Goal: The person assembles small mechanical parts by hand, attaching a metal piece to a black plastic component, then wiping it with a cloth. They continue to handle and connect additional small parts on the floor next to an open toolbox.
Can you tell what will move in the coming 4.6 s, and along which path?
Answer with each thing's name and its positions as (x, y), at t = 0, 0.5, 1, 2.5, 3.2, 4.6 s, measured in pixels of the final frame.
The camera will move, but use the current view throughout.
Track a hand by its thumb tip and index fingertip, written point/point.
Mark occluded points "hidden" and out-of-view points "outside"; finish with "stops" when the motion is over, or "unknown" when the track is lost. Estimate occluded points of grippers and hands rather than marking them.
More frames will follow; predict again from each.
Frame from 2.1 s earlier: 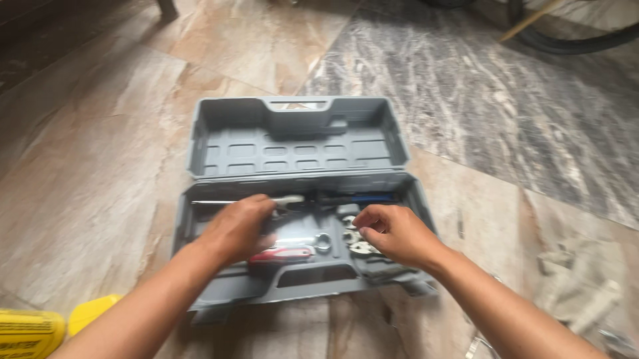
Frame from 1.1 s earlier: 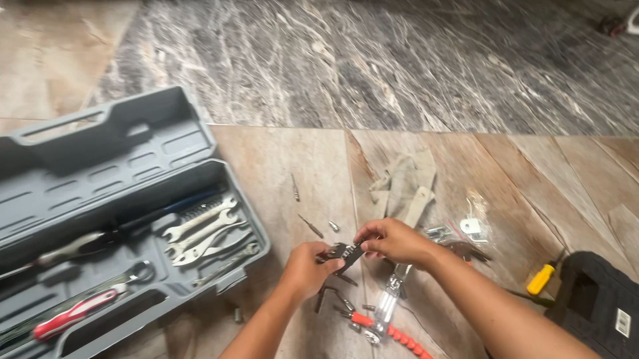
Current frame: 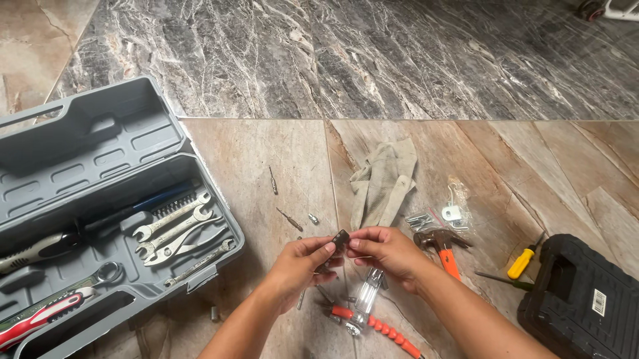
black plastic bit holder strip with metal bits: (339, 242) (332, 256) hidden (325, 239) (327, 235) (322, 245)
left hand: (331, 245)/(341, 242) (332, 241)/(340, 255) (330, 239)/(334, 254) (328, 257)/(324, 244) (337, 246)/(326, 237) (331, 254)/(331, 251)
right hand: (353, 240)/(346, 241) (338, 251)/(342, 261) (336, 249)/(341, 260) (341, 261)/(340, 262) (350, 246)/(347, 243) (348, 258)/(348, 261)

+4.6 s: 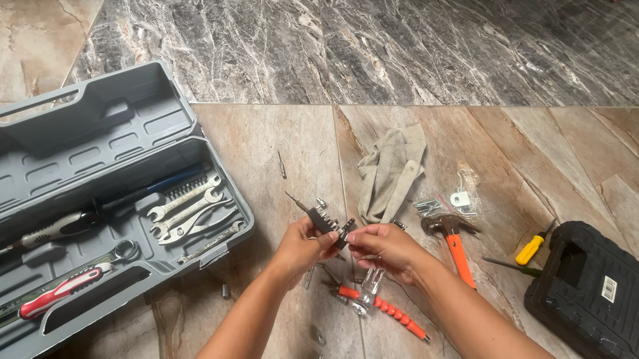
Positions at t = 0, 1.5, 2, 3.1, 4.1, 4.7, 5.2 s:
black plastic bit holder strip with metal bits: (326, 225) (336, 240) (338, 247) (336, 266) (346, 223) (348, 248) (346, 248)
left hand: (334, 234)/(334, 231) (323, 226)/(333, 216) (331, 229)/(338, 223) (335, 244)/(341, 240) (324, 216)/(327, 216) (329, 239)/(325, 238) (330, 251)/(332, 246)
right hand: (350, 238)/(350, 242) (348, 219)/(344, 216) (346, 223)/(345, 225) (348, 238)/(346, 242) (339, 234)/(344, 215) (361, 260)/(348, 244) (362, 256)/(358, 245)

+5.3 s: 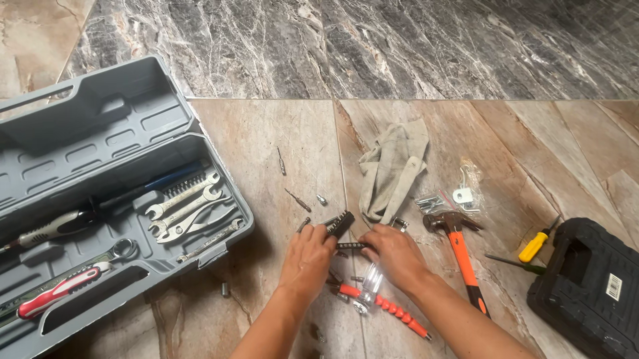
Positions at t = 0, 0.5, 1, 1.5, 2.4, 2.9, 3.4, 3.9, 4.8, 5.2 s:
black plastic bit holder strip with metal bits: (348, 245) (350, 243) (350, 241) (350, 244) (350, 238) (348, 236) (360, 217) (344, 192) (343, 194) (348, 145)
second black bit holder strip: (339, 224) (339, 224) (339, 224) (339, 224) (339, 224) (339, 224) (339, 224) (325, 227) (327, 225) (328, 216)
left hand: (329, 251)/(332, 247) (328, 250)/(333, 252) (326, 249)/(334, 247) (337, 247)/(338, 245) (334, 245)/(341, 242) (338, 239)/(341, 239) (340, 251)/(346, 234) (328, 250)/(327, 235) (328, 251)/(330, 241) (325, 241)/(326, 235)
right hand: (364, 250)/(362, 238) (365, 251)/(367, 244) (365, 245)/(367, 240) (357, 251)/(354, 235) (357, 242)/(358, 237) (355, 239)/(354, 237) (364, 228)/(366, 221) (348, 196)/(351, 193) (345, 202)/(349, 192) (355, 161)/(360, 163)

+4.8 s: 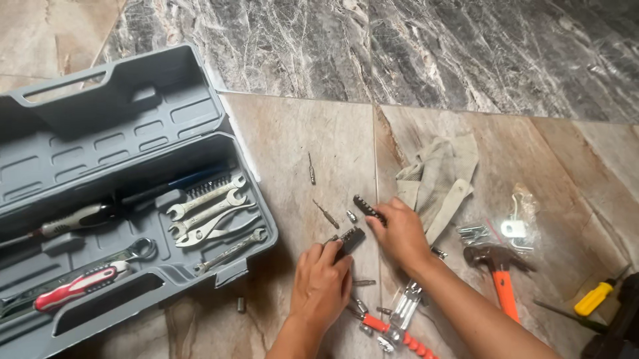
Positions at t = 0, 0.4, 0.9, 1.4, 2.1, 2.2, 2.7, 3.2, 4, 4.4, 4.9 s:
black plastic bit holder strip with metal bits: (368, 209) (379, 159) (365, 236) (372, 267) (362, 246) (361, 249) hidden hidden (359, 255) (350, 249) (341, 242)
second black bit holder strip: (348, 242) (350, 233) (351, 220) (345, 230) stops
left hand: (347, 272)/(350, 262) (345, 262)/(346, 255) (344, 218)/(337, 207) (362, 249)/(363, 246) (366, 256)/(356, 240) (362, 252)/(353, 241) (344, 252)/(348, 248) (351, 249)/(356, 251) (354, 248)/(356, 254) (346, 250)/(345, 256) (335, 240)/(336, 237)
right hand: (369, 218)/(374, 208) (385, 177)/(389, 179) (365, 235)/(363, 230) (374, 246)/(370, 239) (374, 243)/(378, 244) (373, 247)/(377, 248) (372, 268)/(372, 260) (359, 255)/(361, 261) (361, 256)/(361, 263) (357, 261)/(359, 266) (385, 255)/(382, 247)

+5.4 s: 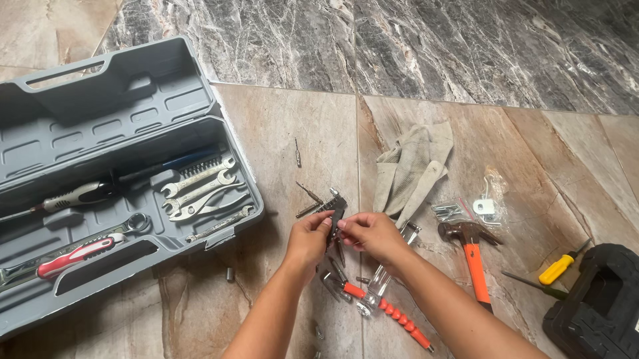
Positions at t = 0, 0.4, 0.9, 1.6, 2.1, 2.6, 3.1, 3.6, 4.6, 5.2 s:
black plastic bit holder strip with metal bits: (334, 224) (334, 226) (345, 234) (352, 222) (356, 216) (350, 215) (354, 211) (347, 211) (362, 221) (363, 216)
left hand: (329, 219)/(336, 214) (338, 238)/(328, 219) (350, 247)/(344, 226) (347, 234)/(344, 219) (344, 227)/(343, 216) (346, 222)/(341, 213) (336, 207)/(336, 204) (338, 214)/(337, 209) (346, 211)/(343, 215) (344, 207)/(343, 212)
right hand: (341, 223)/(339, 230) (347, 223)/(343, 229) (359, 215)/(361, 226) (372, 219)/(370, 214) (373, 219)/(372, 210) (362, 214)/(360, 210) (360, 223)/(355, 204) (352, 217)/(348, 203) (357, 209)/(351, 210) (357, 204)/(351, 204)

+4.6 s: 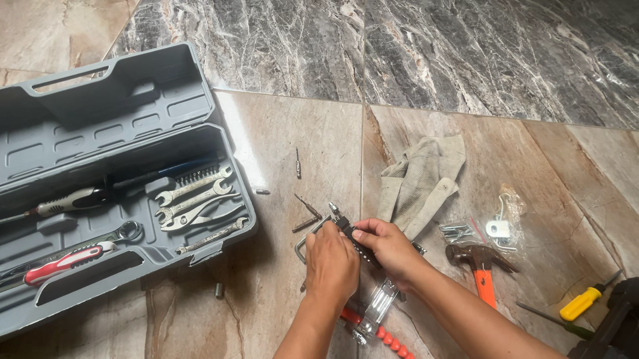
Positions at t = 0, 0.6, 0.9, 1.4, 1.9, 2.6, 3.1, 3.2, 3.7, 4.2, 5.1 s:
black plastic bit holder strip with metal bits: (360, 246) (360, 241) (358, 240) (358, 237) (358, 235) (352, 243) (362, 218) (365, 217) (351, 214) (346, 252) (332, 238)
left hand: (342, 236)/(339, 239) (340, 231)/(339, 236) (333, 228)/(337, 235) (333, 228)/(342, 239) (334, 223)/(342, 225) (349, 239)/(342, 223) (357, 216)/(361, 199) (361, 216)/(365, 199) (347, 206)/(348, 203) (338, 239)/(341, 237) (337, 229)/(333, 229)
right hand: (356, 232)/(350, 232) (355, 228)/(349, 227) (351, 229)/(346, 225) (353, 228)/(346, 221) (366, 225)/(360, 218) (371, 249)/(370, 248) (382, 237)/(367, 233) (383, 237)/(370, 231) (375, 234)/(367, 223) (380, 244)/(375, 238) (342, 251)/(352, 238)

